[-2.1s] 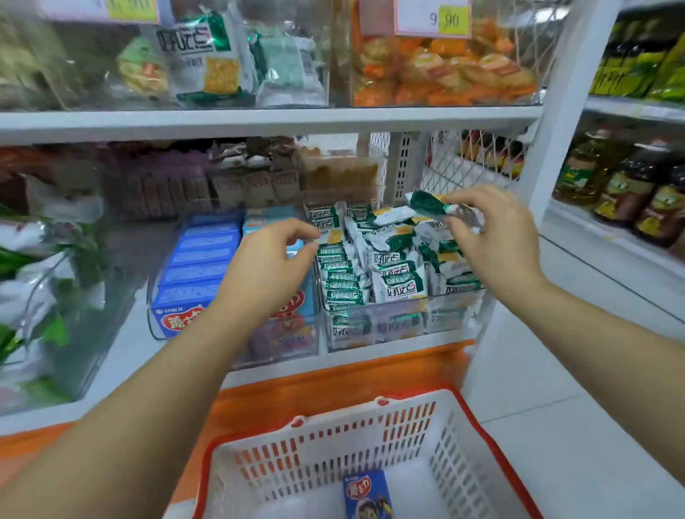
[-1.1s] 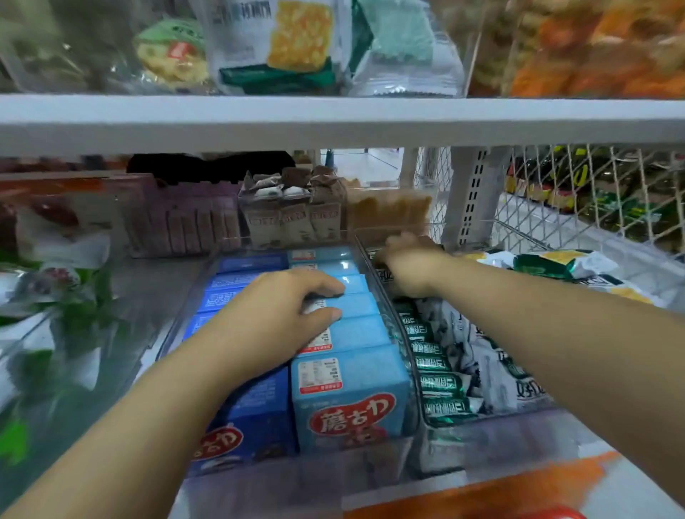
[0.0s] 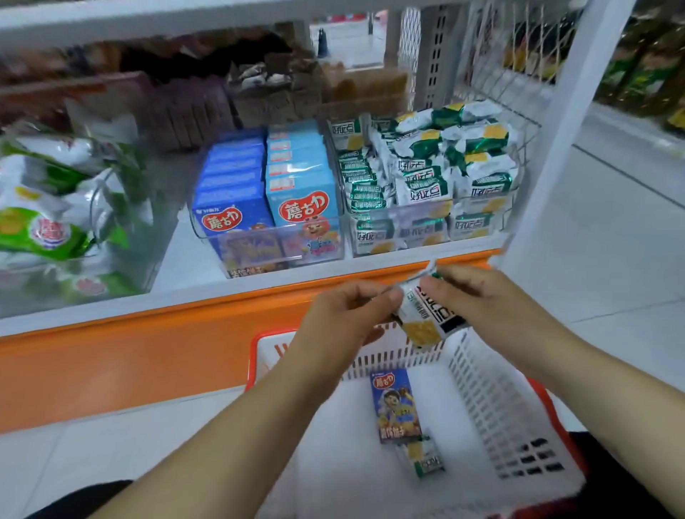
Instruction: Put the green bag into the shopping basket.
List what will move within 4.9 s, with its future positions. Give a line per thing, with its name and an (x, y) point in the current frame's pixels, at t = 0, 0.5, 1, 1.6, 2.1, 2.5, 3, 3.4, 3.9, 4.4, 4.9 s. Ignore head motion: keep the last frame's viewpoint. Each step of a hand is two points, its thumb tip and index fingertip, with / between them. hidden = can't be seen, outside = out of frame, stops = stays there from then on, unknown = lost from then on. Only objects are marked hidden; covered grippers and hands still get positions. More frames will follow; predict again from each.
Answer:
green and white cracker packet: (426, 308) (425, 315) (422, 288) (413, 286) (396, 304) (398, 300) (405, 282) (432, 161) (423, 166) stops
green and white cracker packet: (346, 133) (346, 133) (346, 133) (346, 133) (346, 133) (346, 133) (346, 133) (346, 133) (346, 133) (353, 125) (353, 97)
left hand: (399, 292)/(404, 305) (384, 293)/(395, 304) (377, 299)/(394, 304) (370, 282)/(401, 308) (380, 307)/(396, 298) (381, 300)/(397, 280) (377, 280)/(390, 255) (312, 190)/(323, 178) (272, 155)/(277, 144) (239, 144)/(246, 144) (256, 136)/(265, 130)
right hand: (417, 282)/(402, 293) (423, 277)/(410, 293) (432, 283)/(410, 285) (414, 300)/(405, 271) (421, 285)/(413, 281) (431, 283)/(421, 289) (431, 281)/(414, 261) (436, 176)/(430, 154) (395, 164)/(404, 153) (347, 137)/(338, 110) (357, 103)/(350, 81)

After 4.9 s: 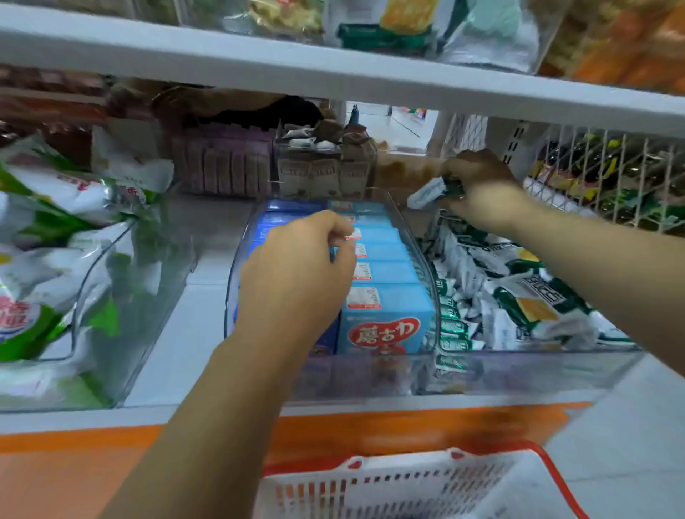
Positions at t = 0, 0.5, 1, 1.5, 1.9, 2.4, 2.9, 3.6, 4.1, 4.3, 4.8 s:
green and white cracker packet: (435, 193) (642, 437) outside outside outside outside outside outside outside outside (634, 291)
left hand: (344, 232)/(352, 224) (671, 419)/(661, 408) outside outside/(524, 486) outside outside outside outside outside outside (453, 322)/(482, 312)
right hand: (440, 200)/(435, 176) (654, 481)/(640, 419) outside/(643, 514) outside/(592, 492) outside/(581, 494) outside/(596, 507) outside outside (630, 505)/outside outside/(576, 498) (610, 303)/(617, 279)

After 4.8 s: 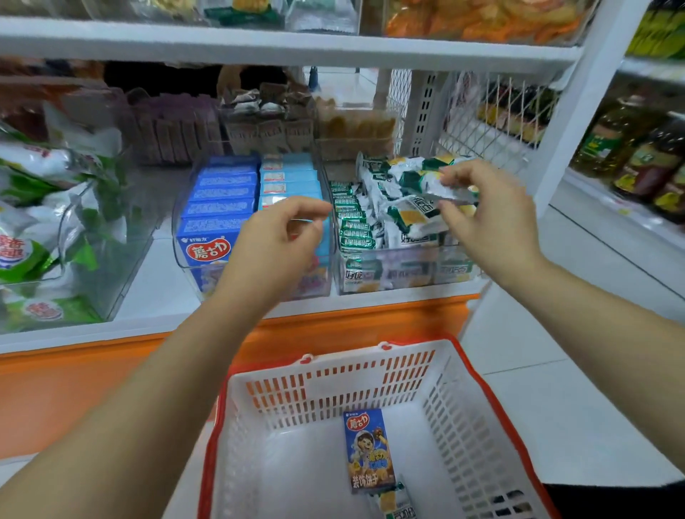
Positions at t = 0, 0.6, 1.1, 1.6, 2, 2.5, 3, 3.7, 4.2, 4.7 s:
green and white cracker packet: (449, 187) (426, 191) stops
green and white cracker packet: hidden hidden hidden hidden hidden hidden hidden (366, 274) (366, 269) (375, 228)
left hand: (320, 217)/(335, 207) (274, 228)/(287, 216) (284, 234)/(289, 219) stops
right hand: (439, 199)/(439, 180) (341, 250)/(341, 226) (344, 292)/(350, 268) (337, 267)/(359, 265) (340, 270)/(355, 267) (346, 295)/(352, 273) (352, 276)/(364, 270) (348, 278)/(356, 256) (355, 249)/(360, 255) (381, 182)/(378, 195)

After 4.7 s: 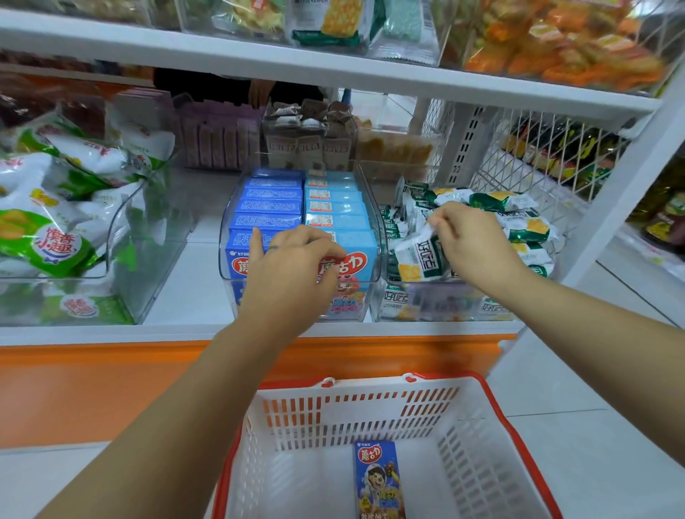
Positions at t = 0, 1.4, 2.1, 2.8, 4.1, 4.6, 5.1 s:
green and white cracker packet: (422, 258) (467, 373) (470, 367) (456, 368) (440, 377) (529, 211) (497, 208)
left hand: (337, 259)/(341, 244) (421, 365)/(437, 367) (420, 386)/(437, 361) (434, 393)/(432, 366) (438, 386)/(428, 343) (389, 261)/(399, 247) (349, 265)/(350, 240)
right hand: (435, 212)/(428, 225) (470, 364)/(468, 344) (476, 359)/(473, 354) (471, 365)/(460, 356) (451, 385)/(453, 335) (531, 232)/(527, 202) (495, 224)/(488, 199)

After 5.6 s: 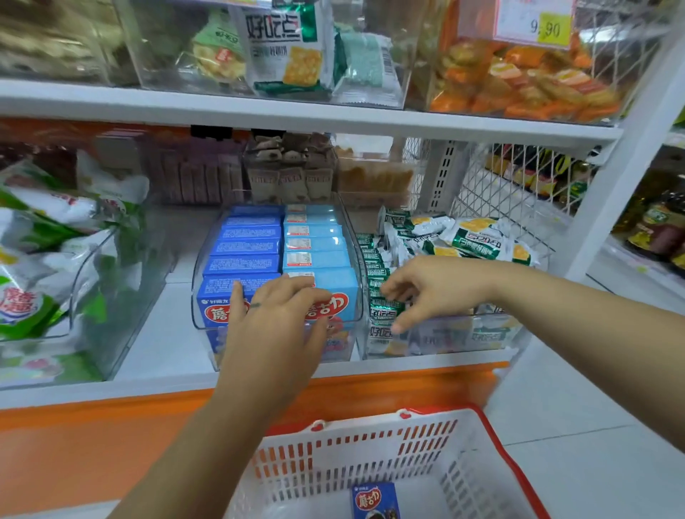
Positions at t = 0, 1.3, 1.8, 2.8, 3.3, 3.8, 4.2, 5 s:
green and white cracker packet: hidden (395, 287) (472, 400) (452, 388) (462, 385) (461, 372) (461, 379) (465, 362)
left hand: (327, 310)/(330, 282) (330, 312)/(332, 286) (455, 394)/(441, 370) (431, 395)/(432, 382) (432, 419)/(437, 394) (421, 390)/(423, 346) (412, 389)/(425, 352) (415, 369)/(423, 353)
right hand: (389, 328)/(378, 291) (390, 292)/(378, 275) (459, 399)/(453, 368) (464, 398)/(433, 370) (475, 388)/(441, 371) (477, 376)/(454, 349) (475, 376)/(443, 368) (474, 358)/(461, 353)

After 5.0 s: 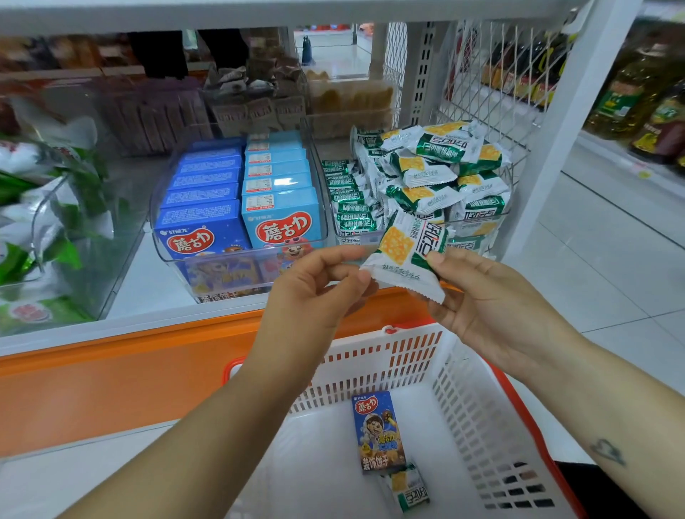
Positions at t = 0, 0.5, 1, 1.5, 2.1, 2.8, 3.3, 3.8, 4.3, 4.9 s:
green and white cracker packet: (408, 255) (389, 268) (389, 290) (391, 279) (389, 275) (454, 119) (434, 110) stops
green and white cracker packet: hidden hidden hidden hidden hidden (352, 233) (352, 233) hidden hidden (368, 196)
left hand: (366, 271)/(372, 254) (354, 246)/(395, 275) (380, 286)/(398, 281) (370, 282)/(377, 262) (349, 261)/(359, 265) (299, 203)/(309, 189) (275, 215)/(281, 195) (277, 225)/(281, 204) (277, 220)/(283, 200) (317, 210)/(316, 179)
right hand: (425, 255)/(414, 253) (405, 284)/(390, 255) (421, 259)/(408, 260) (430, 256)/(413, 261) (428, 258)/(415, 255) (466, 129)/(462, 123) (406, 140)/(413, 95) (324, 260)/(334, 231) (325, 278)/(363, 252) (362, 204)/(357, 172)

